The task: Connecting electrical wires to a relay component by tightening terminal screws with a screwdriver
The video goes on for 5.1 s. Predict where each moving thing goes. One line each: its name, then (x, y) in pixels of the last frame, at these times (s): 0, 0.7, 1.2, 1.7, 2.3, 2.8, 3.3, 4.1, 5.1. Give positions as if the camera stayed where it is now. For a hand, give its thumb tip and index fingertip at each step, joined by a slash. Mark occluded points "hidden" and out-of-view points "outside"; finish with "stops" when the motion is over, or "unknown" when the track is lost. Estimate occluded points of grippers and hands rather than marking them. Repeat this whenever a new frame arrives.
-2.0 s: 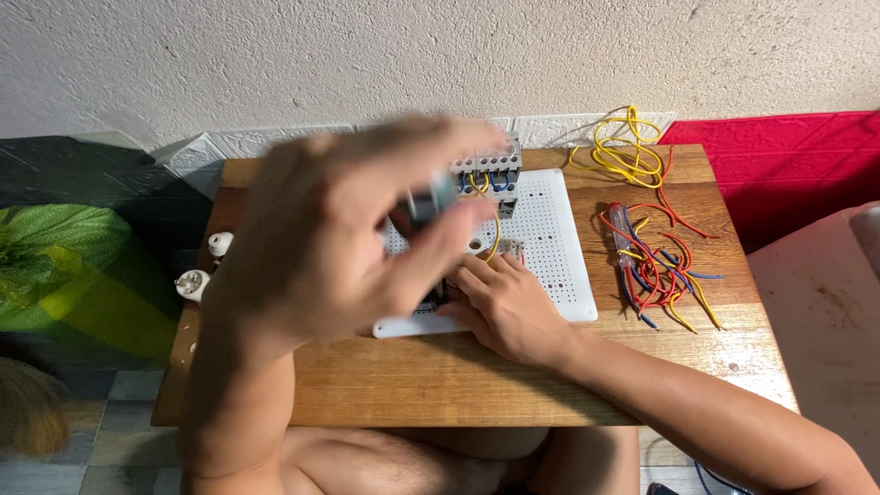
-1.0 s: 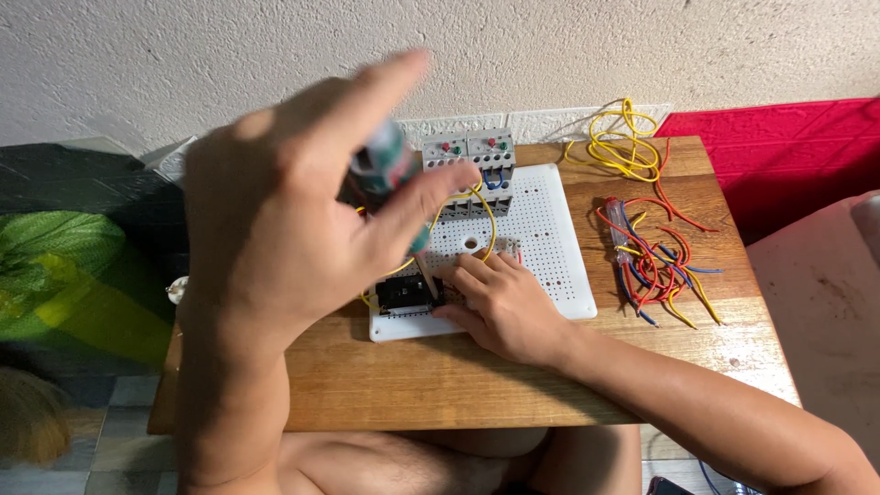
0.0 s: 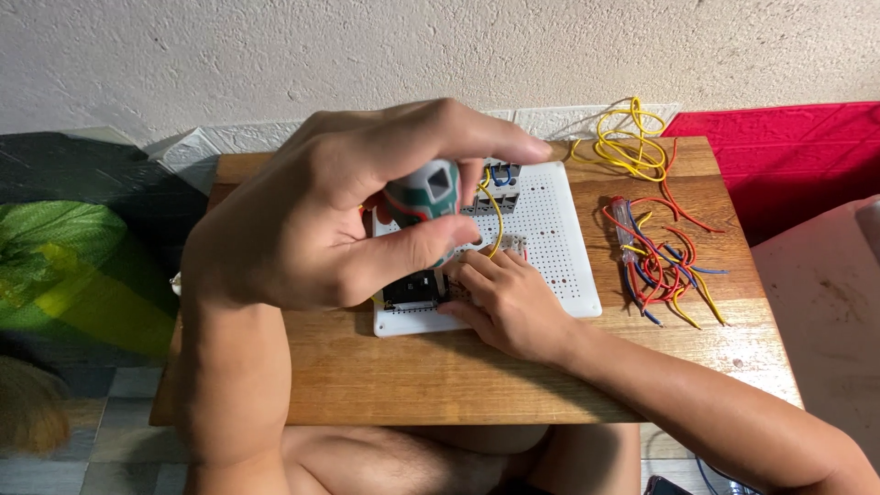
green and gray screwdriver: (426, 209) (394, 219) (343, 195) (382, 220) (337, 240) (411, 401) (437, 404) (436, 406) (375, 368)
short red wire: hidden (457, 288) (457, 288) (458, 286) (463, 288) (476, 299) (469, 297) (465, 303) (466, 290)
left hand: (476, 225)/(533, 158) (418, 112)/(459, 108) (276, 33)/(329, 28) (373, 80)/(413, 82) (338, 73)/(341, 63) (432, 305)/(437, 304) (452, 308)/(453, 293) (448, 309)/(451, 304) (373, 266)/(369, 260)
right hand: (439, 307)/(449, 277) (451, 319)/(441, 254) (475, 296)/(469, 275) (460, 301)/(459, 290) (484, 316)/(471, 305) (475, 303)/(472, 299) stops

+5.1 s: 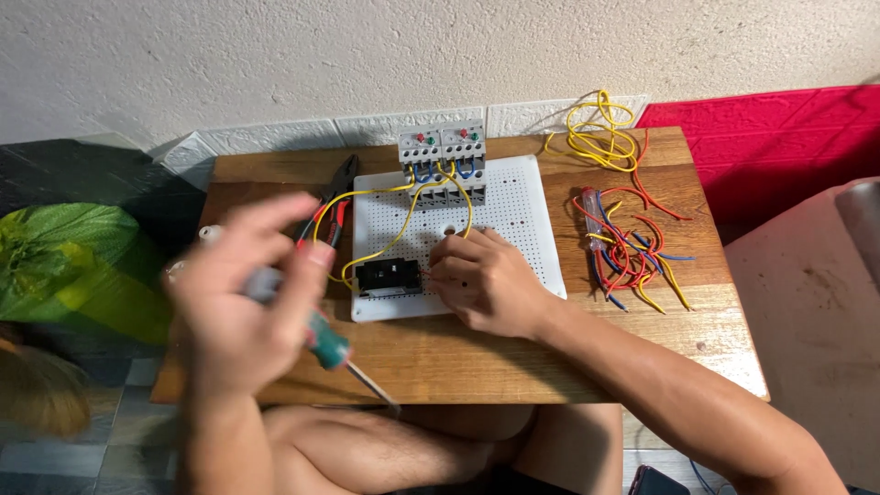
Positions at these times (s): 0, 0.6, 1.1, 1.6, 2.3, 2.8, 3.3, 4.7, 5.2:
green and gray screwdriver: (322, 338) (319, 248) (339, 218) (320, 158) (287, 163) (292, 146) (274, 183) (302, 201) (293, 183)
short red wire: (428, 275) (425, 276) hidden hidden hidden (413, 262) (412, 266) hidden hidden
left hand: (317, 247)/(319, 243) (291, 131)/(292, 125) (350, 103)/(344, 97) (366, 82)/(352, 67) (317, 60)/(296, 42) (320, 69)/(304, 69) (272, 164)/(308, 154) (349, 216)/(357, 142) (292, 197)/(357, 142)
right hand: (431, 283)/(436, 284) (436, 300)/(434, 285) (435, 298)/(432, 285) (430, 286)/(429, 283) (423, 283)/(422, 279) (428, 281)/(423, 274) (424, 278)/(424, 276) (386, 287)/(419, 273) (388, 283)/(406, 264)

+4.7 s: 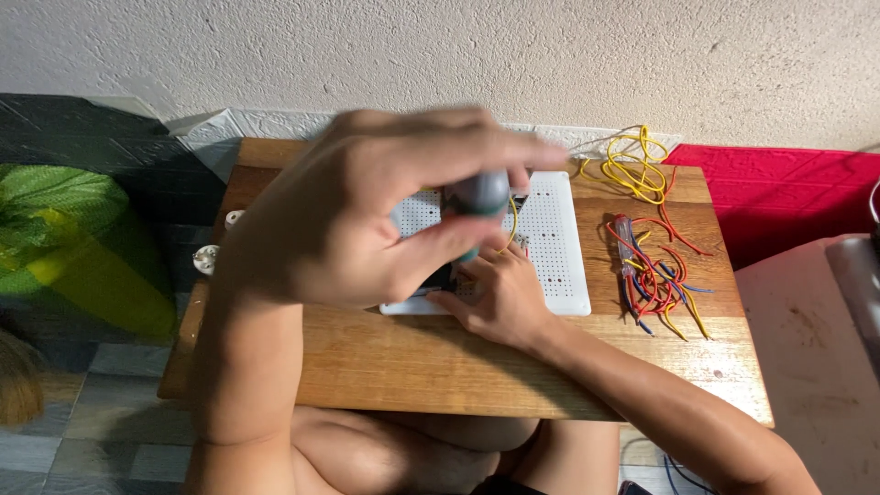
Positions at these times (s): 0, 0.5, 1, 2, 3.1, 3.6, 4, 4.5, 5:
green and gray screwdriver: (474, 213) (467, 194) (477, 184) (459, 171) (464, 182) (475, 179) (497, 171) (487, 163) (499, 156)
left hand: (516, 232)/(558, 164) (467, 208)/(542, 162) (494, 163)/(553, 151) (462, 186)/(519, 139) (537, 185)/(546, 86) (543, 169)/(513, 140) (536, 179)/(544, 121) (523, 156)/(532, 96) (533, 147)/(546, 84)
right hand: (431, 294)/(460, 282) (434, 290)/(451, 272) (429, 292)/(450, 264) (429, 290)/(444, 256) (431, 290)/(459, 261) (438, 291)/(457, 270) (443, 302)/(457, 268) (499, 273)/(498, 272) (502, 270)/(492, 267)

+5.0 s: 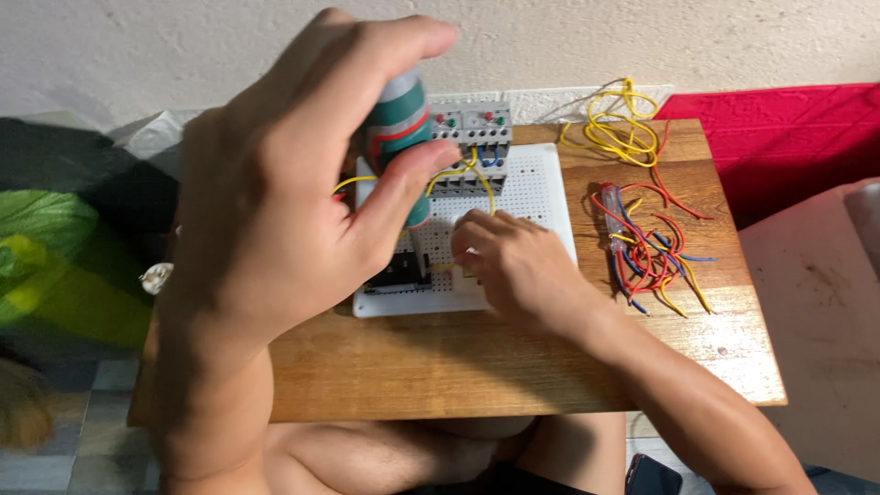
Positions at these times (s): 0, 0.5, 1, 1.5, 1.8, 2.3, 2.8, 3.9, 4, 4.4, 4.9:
green and gray screwdriver: (404, 148) (411, 151) (407, 147) (402, 147) (400, 144) (401, 145) (402, 146) (401, 148) (400, 147) (377, 165) (337, 158)
left hand: (450, 131)/(444, 48) (458, 129)/(444, 40) (457, 125)/(444, 36) (446, 136)/(435, 33) (450, 142)/(440, 41) (454, 141)/(440, 41) (451, 137)/(443, 38) (447, 140)/(439, 43) (449, 142)/(439, 37) (433, 225)/(445, 231) (394, 224)/(411, 251)
right hand: (475, 261)/(463, 259) (476, 276)/(457, 260) (461, 272)/(465, 266) (451, 286)/(452, 281) (442, 284)/(456, 280) (462, 296)/(457, 283) (451, 287)/(449, 280) (447, 289)/(453, 302) (445, 288)/(440, 293) (448, 288)/(445, 278) (446, 286)/(441, 288)

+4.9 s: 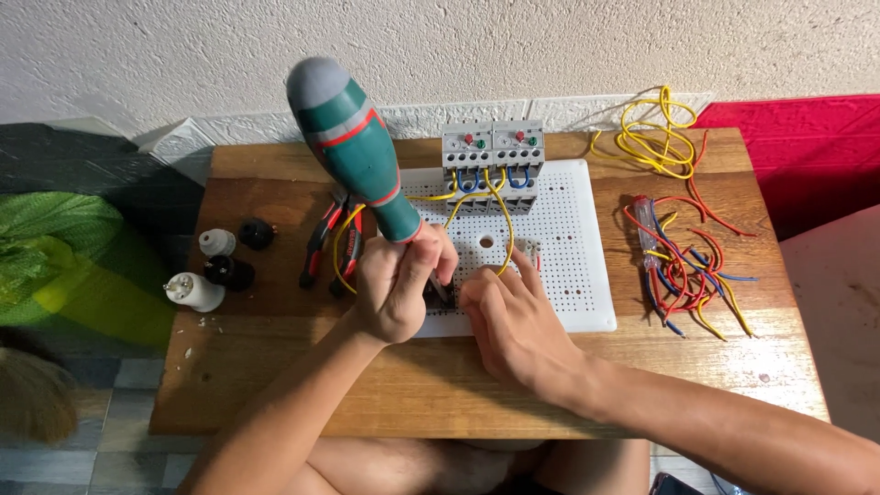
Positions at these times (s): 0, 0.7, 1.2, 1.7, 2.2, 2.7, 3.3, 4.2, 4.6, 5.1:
green and gray screwdriver: (369, 172) (478, 206) (445, 219) (409, 191) (438, 181) (379, 219) (425, 232) (436, 225) (443, 198) (453, 178)
left hand: (426, 242)/(441, 269) (454, 276)/(487, 288) (470, 290)/(446, 278) (453, 282)/(467, 280) (468, 276)/(472, 277) (457, 299)/(454, 298) (465, 305)/(461, 299) (473, 305)/(464, 295) (470, 291)/(470, 292) (469, 293)/(465, 264)
right hand: (473, 302)/(469, 305) (472, 306)/(465, 301) (468, 303)/(467, 298) (471, 307)/(474, 300) (470, 307)/(470, 302) (467, 306)/(472, 298) (472, 305)/(472, 300) (470, 301)/(468, 296) (466, 304)/(460, 265) (463, 306)/(461, 312)

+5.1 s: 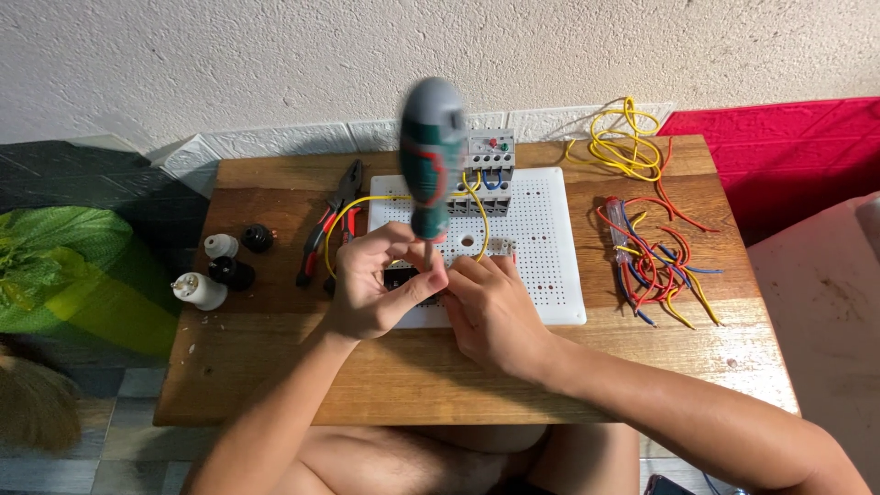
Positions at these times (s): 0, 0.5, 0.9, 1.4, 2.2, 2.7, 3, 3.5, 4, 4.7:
green and gray screwdriver: (430, 176) (351, 153) (305, 193) (367, 198) (381, 204) (362, 235) (349, 197) (371, 175) (373, 201) (372, 194)
left hand: (447, 278)/(443, 252) (427, 254)/(399, 192) (345, 202)/(329, 121) (424, 203)/(367, 118) (373, 159)/(453, 147) (366, 245)/(454, 210) (413, 146)/(350, 153) (405, 117)/(377, 27) (382, 196)/(448, 112) (396, 116)/(416, 37)
right hand: (448, 298)/(445, 302) (448, 296)/(432, 296) (450, 293)/(421, 278) (444, 296)/(441, 290) (445, 296)/(444, 291) (447, 297)/(445, 288) stops

